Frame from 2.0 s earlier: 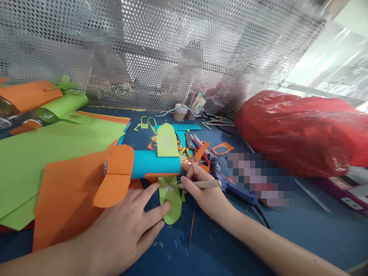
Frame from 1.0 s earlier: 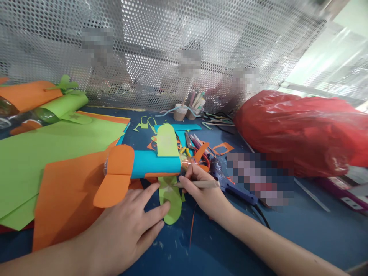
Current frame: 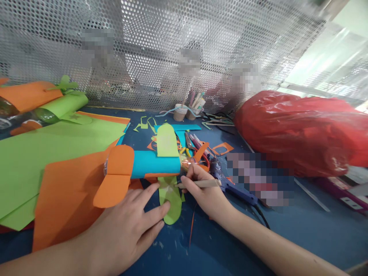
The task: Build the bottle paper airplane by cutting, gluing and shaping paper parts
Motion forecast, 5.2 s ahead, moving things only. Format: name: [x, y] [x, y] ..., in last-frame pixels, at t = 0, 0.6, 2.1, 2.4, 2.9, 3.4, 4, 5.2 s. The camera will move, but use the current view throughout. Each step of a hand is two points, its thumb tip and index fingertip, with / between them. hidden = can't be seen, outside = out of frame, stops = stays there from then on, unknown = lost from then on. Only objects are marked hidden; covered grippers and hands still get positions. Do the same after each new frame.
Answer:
right hand: [180, 177]/[190, 183] [178, 179]/[187, 185] [181, 174]/[190, 180] [180, 177]/[189, 183] [179, 177]/[188, 183] [181, 177]/[190, 183] [180, 176]/[190, 182] [178, 179]/[184, 188]

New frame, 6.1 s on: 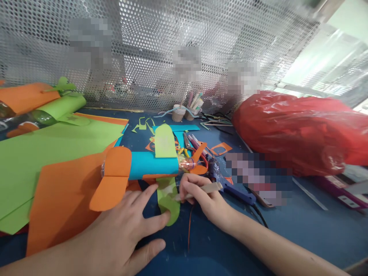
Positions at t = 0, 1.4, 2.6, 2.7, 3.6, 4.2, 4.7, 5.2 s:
silver craft knife: [199, 190] [191, 188] [191, 187] [191, 187] [191, 187] [195, 184] [195, 188] [193, 190]
left hand: [157, 240]/[171, 215] [159, 235]/[172, 214] [160, 233]/[171, 214] [159, 234]/[171, 214] [158, 233]/[171, 215] [161, 230]/[169, 214] [160, 231]/[169, 213] [158, 234]/[167, 214]
right hand: [180, 182]/[183, 194] [175, 180]/[186, 187] [175, 178]/[186, 186] [174, 178]/[186, 185] [176, 178]/[186, 185] [188, 166]/[184, 183] [178, 178]/[185, 184] [174, 181]/[185, 187]

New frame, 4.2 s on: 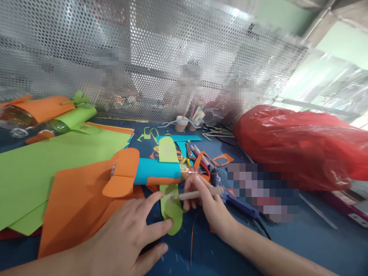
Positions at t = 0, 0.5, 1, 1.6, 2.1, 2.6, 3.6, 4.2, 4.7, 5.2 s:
silver craft knife: [197, 194] [197, 197] [195, 200] stops
right hand: [190, 175]/[187, 192] [181, 187]/[187, 194] [177, 190]/[188, 196] [176, 192]/[186, 198] stops

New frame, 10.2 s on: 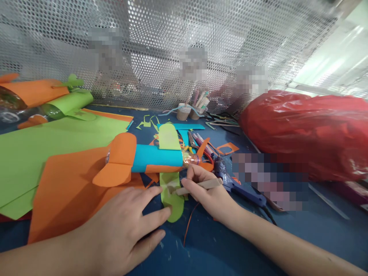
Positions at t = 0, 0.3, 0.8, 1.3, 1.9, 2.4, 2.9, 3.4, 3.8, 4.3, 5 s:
silver craft knife: [198, 186] [198, 186] [198, 186] [208, 179] [204, 181] [201, 181] stops
right hand: [180, 179]/[191, 185] [180, 178]/[192, 185] [181, 177]/[192, 185] [196, 163]/[195, 176] [185, 173]/[195, 180] [185, 174]/[194, 181] stops

